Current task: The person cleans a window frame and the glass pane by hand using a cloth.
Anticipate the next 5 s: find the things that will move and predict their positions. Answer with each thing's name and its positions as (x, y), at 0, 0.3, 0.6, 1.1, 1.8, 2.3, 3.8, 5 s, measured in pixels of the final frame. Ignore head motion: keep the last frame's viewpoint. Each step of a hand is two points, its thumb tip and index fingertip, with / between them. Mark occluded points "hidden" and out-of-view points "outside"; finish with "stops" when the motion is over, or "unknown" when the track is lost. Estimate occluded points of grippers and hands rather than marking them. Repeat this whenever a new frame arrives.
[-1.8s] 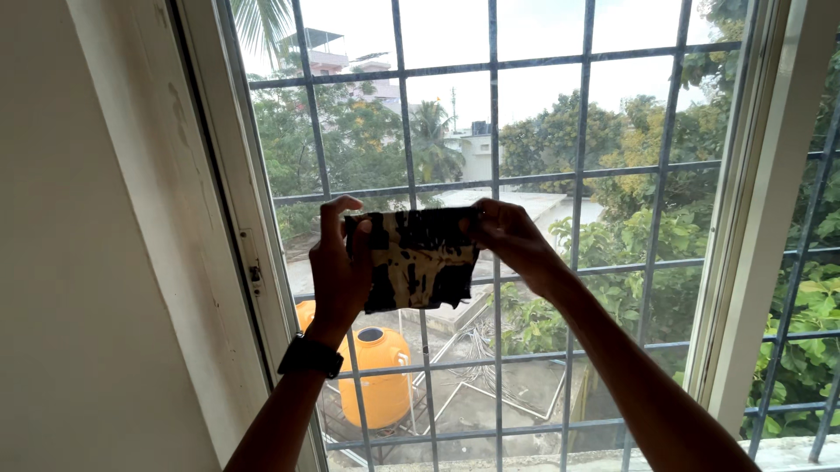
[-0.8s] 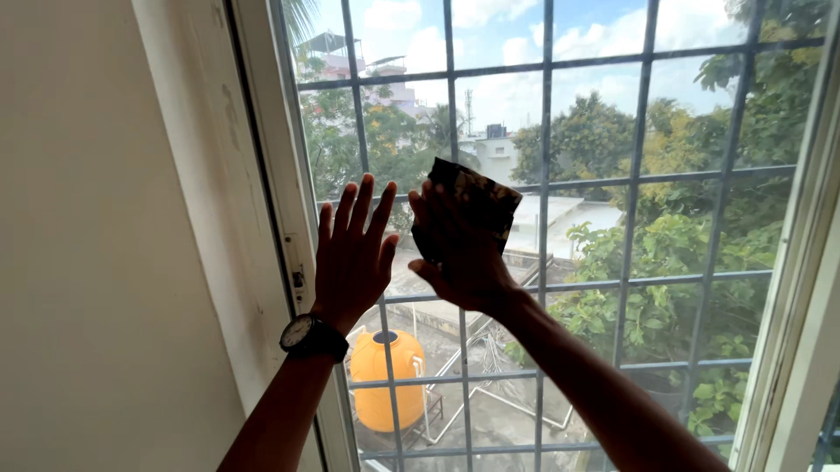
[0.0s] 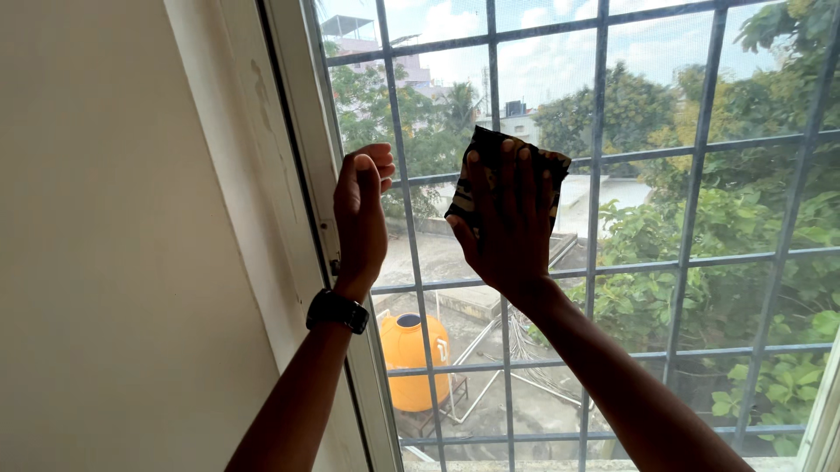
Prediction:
black and tan patterned cloth: (509, 187) (504, 189) (478, 204) (382, 128) (363, 144) (365, 81) (434, 65) (559, 29)
left hand: (366, 160)/(390, 151) (443, 192)/(415, 150) (416, 177)/(374, 129) (379, 139)/(331, 88) (400, 131)/(318, 86) (374, 60)/outside (454, 107)/(414, 16) (364, 105)/(312, 40)
right hand: (452, 214)/(476, 156) (457, 216)/(472, 161) (436, 232)/(446, 174) (348, 158)/(347, 87) (420, 182)/(403, 132) (460, 154)/(453, 91) (390, 95)/(404, 19) (520, 33)/(523, 3)

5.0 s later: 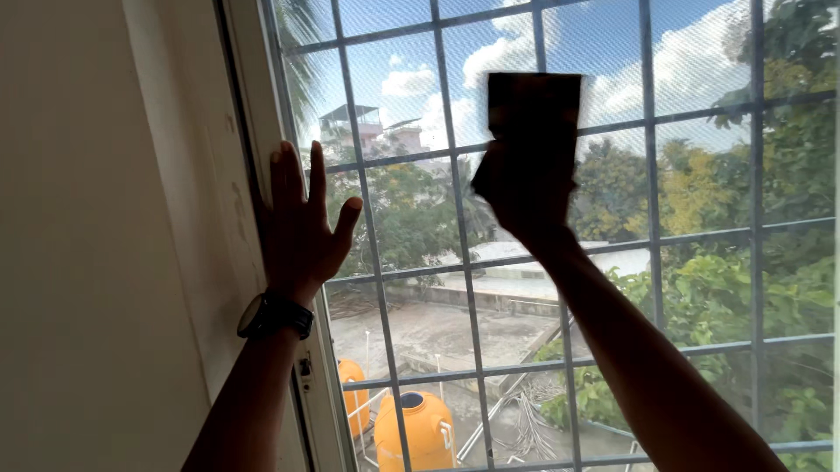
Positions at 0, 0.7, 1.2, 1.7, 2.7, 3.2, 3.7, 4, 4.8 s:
black and tan patterned cloth: (530, 138) (603, 143) (636, 150) (636, 153) (679, 154) (634, 183) (455, 213) (351, 225) (390, 239)
left hand: (360, 202)/(314, 147) (392, 202)/(348, 146) (392, 203)/(342, 151) (390, 205)/(339, 160) (340, 225)/(293, 179) (363, 235)/(317, 177) (310, 259)/(298, 197) (314, 232)/(278, 195) (408, 273)/(355, 217)
right hand: (497, 140)/(498, 119) (560, 145)/(590, 109) (595, 161)/(604, 126) (608, 163)/(611, 114) (648, 150)/(698, 107) (601, 177)/(644, 139) (417, 221)/(438, 171) (314, 237)/(321, 183) (362, 262)/(356, 212)

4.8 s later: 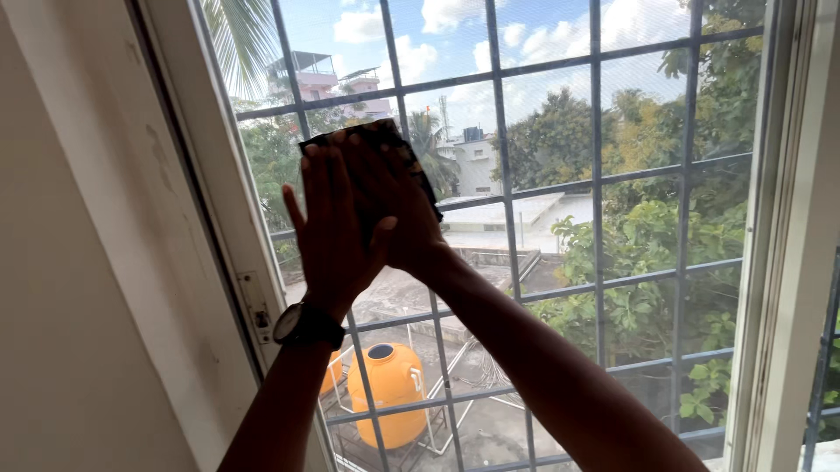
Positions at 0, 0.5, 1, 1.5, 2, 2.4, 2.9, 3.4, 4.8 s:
black and tan patterned cloth: (370, 177) (465, 167) (560, 160) (621, 158) (709, 156) (738, 149) (581, 176) (523, 182) (362, 209)
white-framed sliding window pane: (505, 210) (540, 204) (587, 199) (648, 198) (691, 201) (720, 184) (597, 195) (512, 222) (512, 222)
left hand: (393, 213)/(330, 153) (496, 204)/(435, 137) (594, 197)/(538, 127) (656, 196)/(603, 124) (702, 217)/(664, 134) (562, 210)/(537, 144) (430, 226)/(399, 167) (369, 241)/(337, 181) (266, 265)/(269, 203)
right hand: (341, 205)/(331, 148) (433, 191)/(434, 133) (521, 181)/(532, 123) (575, 182)/(594, 124) (665, 169)/(683, 114) (699, 148)/(740, 101) (538, 183)/(568, 131) (480, 191)/(506, 141) (334, 235)/(312, 180)

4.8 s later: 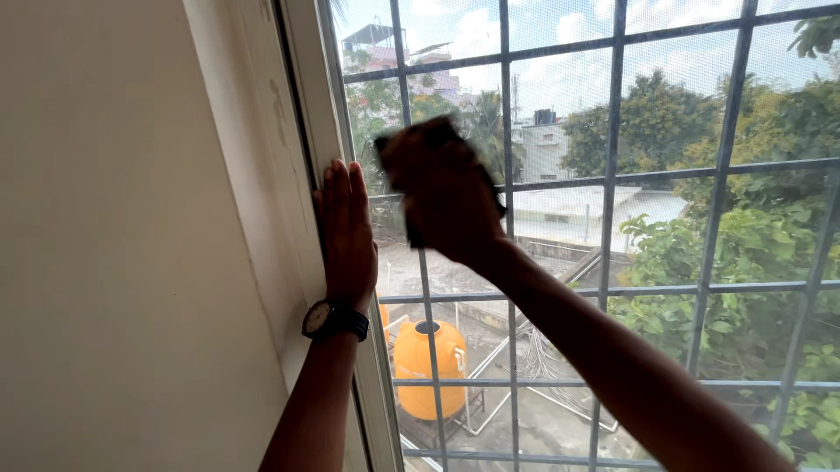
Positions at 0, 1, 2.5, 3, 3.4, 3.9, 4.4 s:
black and tan patterned cloth: (437, 178) (525, 180) (667, 198) (738, 188) (647, 228) (763, 199) (782, 220)
left hand: (343, 223)/(353, 165) (333, 228)/(334, 170) (455, 231)/(430, 181) (440, 236)/(413, 186) (591, 255)/(586, 192) (600, 254)/(576, 186) (594, 254)/(555, 187)
right hand: (408, 202)/(393, 146) (495, 207)/(483, 157) (619, 205)/(636, 155) (678, 198)/(713, 149) (601, 252)/(606, 202) (699, 208)/(732, 162) (733, 231)/(787, 180)

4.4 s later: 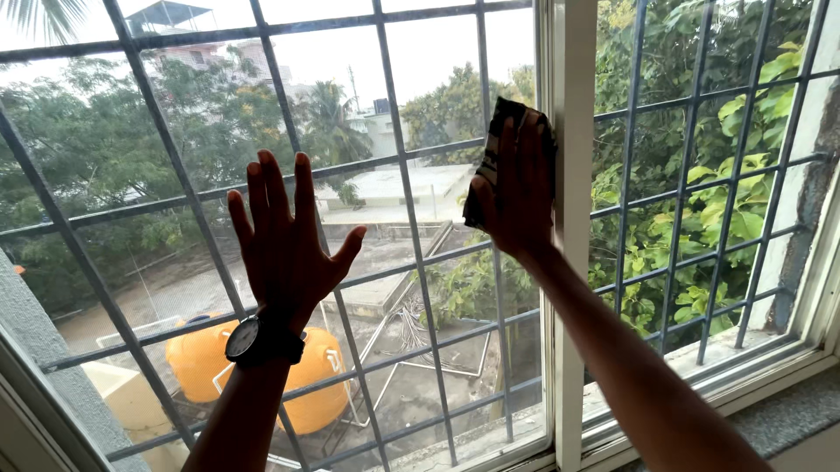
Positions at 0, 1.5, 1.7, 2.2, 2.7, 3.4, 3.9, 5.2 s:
black and tan patterned cloth: (512, 164) (408, 231) (383, 236) (300, 240) (220, 292) (182, 373) (239, 342) (360, 334)
left hand: (362, 226)/(297, 159) (235, 275)/(211, 224) (203, 288)/(181, 234) (115, 311)/(91, 232) (18, 301)/outside (114, 324)/(77, 248) (126, 359)/(83, 302) (237, 379)/(216, 338)
right hand: (479, 181)/(509, 126) (363, 245)/(382, 196) (334, 254)/(346, 227) (255, 265)/(266, 210) (201, 277)/(213, 224) (114, 417)/(108, 365) (212, 370)/(187, 329) (338, 353)/(334, 320)

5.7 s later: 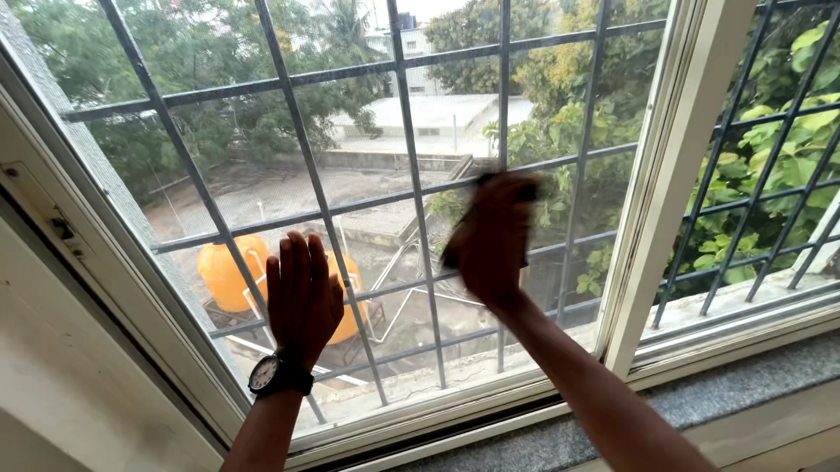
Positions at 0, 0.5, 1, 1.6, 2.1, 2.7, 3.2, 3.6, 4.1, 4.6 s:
black and tan patterned cloth: (493, 223) (511, 245) (598, 227) (536, 268) (505, 278) (350, 331) (328, 337) (299, 342) (317, 374) (470, 319)
left hand: (330, 274)/(313, 235) (339, 275)/(316, 236) (469, 310)/(459, 259) (460, 312)/(450, 265) (334, 355)/(279, 308) (284, 356)/(254, 313) (266, 384)/(238, 335) (238, 398)/(210, 342) (296, 392)/(270, 347) (336, 364)/(285, 337)
right hand: (458, 217)/(476, 183) (485, 263)/(483, 226) (566, 233)/(604, 199) (519, 273)/(533, 240) (475, 282)/(493, 250) (322, 354)/(303, 319) (307, 344)/(318, 310) (275, 351)/(276, 326) (300, 397)/(285, 384) (434, 319)/(447, 297)

